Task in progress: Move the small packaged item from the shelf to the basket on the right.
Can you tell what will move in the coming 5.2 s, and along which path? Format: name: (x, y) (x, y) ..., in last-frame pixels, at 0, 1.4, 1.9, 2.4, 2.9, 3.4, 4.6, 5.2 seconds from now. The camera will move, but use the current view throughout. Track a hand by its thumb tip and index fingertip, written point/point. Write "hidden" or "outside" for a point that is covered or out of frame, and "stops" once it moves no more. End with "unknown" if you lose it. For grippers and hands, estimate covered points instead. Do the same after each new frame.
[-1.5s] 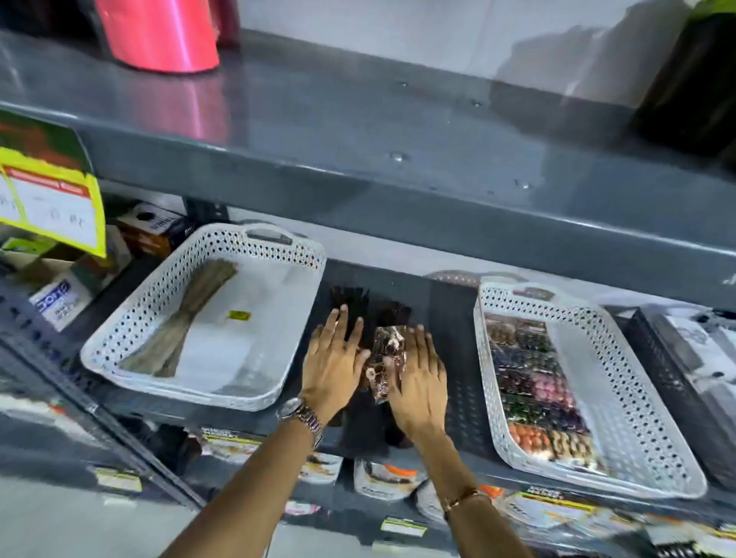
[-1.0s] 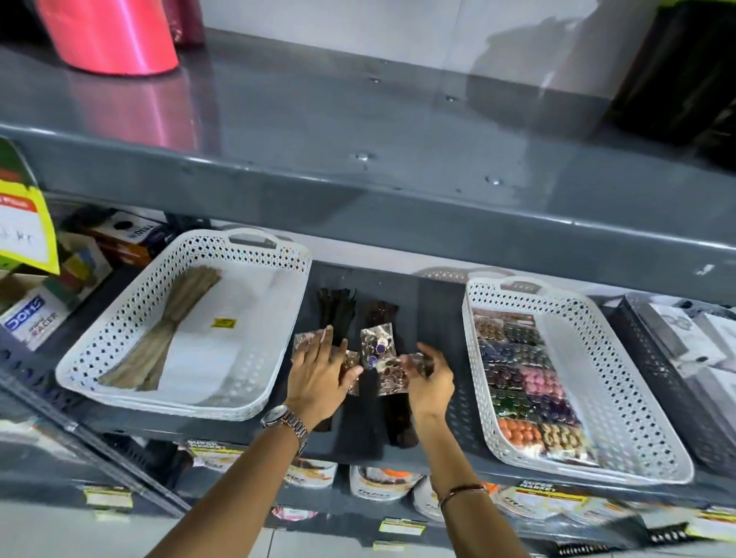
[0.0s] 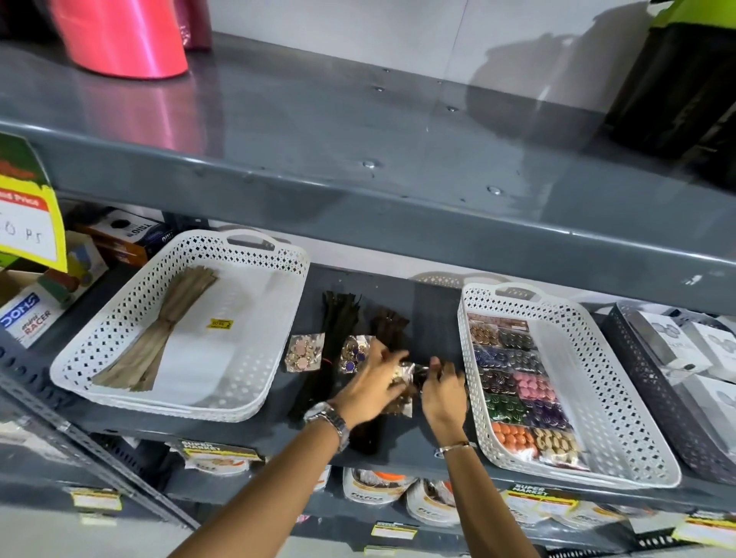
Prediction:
packet of pink buttons: (305, 352) hidden hidden (439, 378) (424, 384) (421, 363) (517, 438) (517, 438)
packet of blue buttons: (355, 354) hidden hidden hidden hidden (423, 395) (419, 399) (565, 437)
packet of gold buttons: (399, 387) (399, 402) stops
bundle of black zippers: (328, 354) (328, 354) (345, 327) (334, 338) stops
bundle of dark brown zippers: (378, 382) (378, 382) (378, 382) (388, 364) (360, 347) stops
left hand: (403, 379)/(405, 349) (372, 389)/(364, 357) (367, 374)/(358, 344) (395, 370)/(385, 365) (363, 350)/(351, 363) (366, 361)/(353, 366) (365, 367)/(354, 376) (371, 368)/(356, 372)
right hand: (436, 358)/(438, 364) (433, 394)/(437, 384) (411, 399)/(425, 363) (414, 398)/(432, 367) (426, 385)/(440, 360) (425, 358)/(447, 343) (419, 386)/(421, 359) (574, 440)/(580, 435)

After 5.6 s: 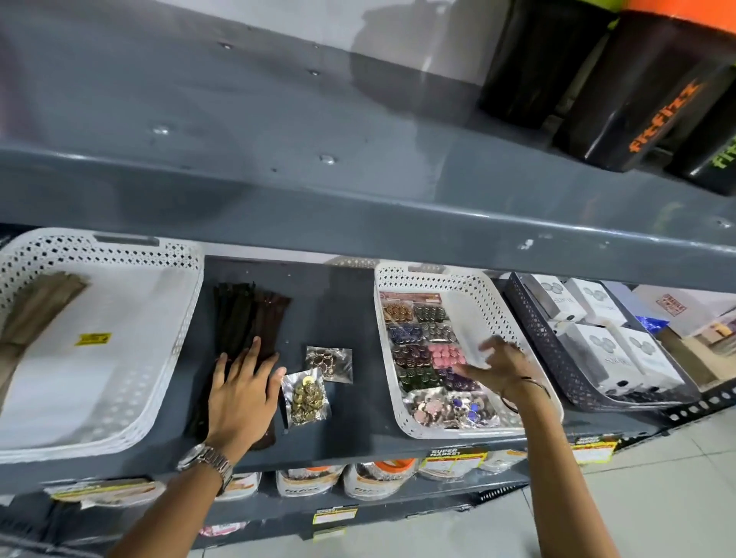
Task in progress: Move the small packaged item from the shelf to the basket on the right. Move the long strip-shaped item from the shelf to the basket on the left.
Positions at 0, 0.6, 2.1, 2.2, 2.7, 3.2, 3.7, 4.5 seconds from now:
packet of brown buttons: (329, 364) (337, 337) (414, 379) (414, 379) (414, 379) (414, 379) (414, 379) hidden
packet of gold buttons: (306, 397) (306, 397) (428, 328) (464, 334) (456, 376) stops
bundle of black zippers: (228, 342) (228, 342) (228, 342) (228, 342) (228, 342) (219, 355) (206, 365) (36, 364)
bundle of dark brown zippers: (265, 343) (265, 343) (265, 343) (265, 343) (265, 343) (258, 368) (261, 363) (128, 366)
left hand: (277, 362)/(268, 369) (273, 365)/(266, 373) (277, 376)/(267, 366) (278, 377)/(268, 365) (284, 368)/(271, 370) (243, 350)/(211, 356) (225, 332)/(228, 322) (66, 366)/(80, 327)
right hand: (436, 365)/(460, 349) (343, 323)/(343, 318) (432, 328)/(440, 324) (469, 343)/(474, 342) (461, 364)/(479, 358) (262, 341)/(269, 351) (266, 310)/(248, 318) (106, 343)/(135, 337)

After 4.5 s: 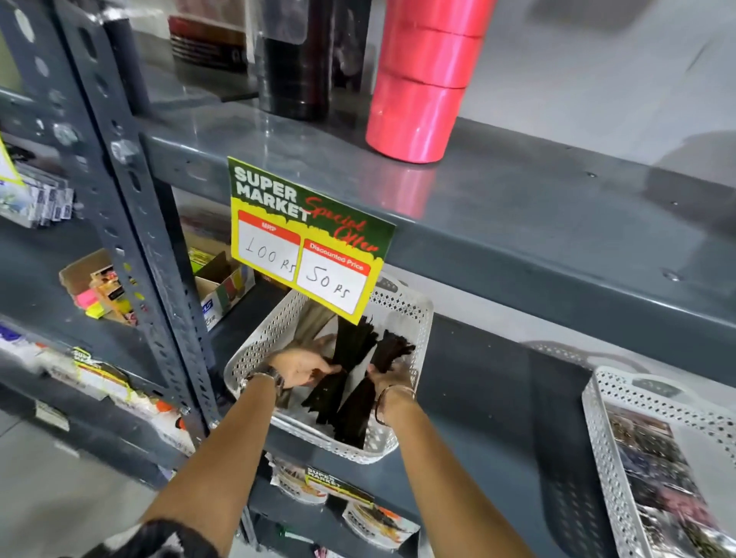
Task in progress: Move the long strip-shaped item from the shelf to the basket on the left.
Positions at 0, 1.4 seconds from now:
left hand: (335, 374)/(345, 345) (351, 374)/(356, 338)
right hand: (362, 365)/(374, 365) (349, 389)/(378, 357)

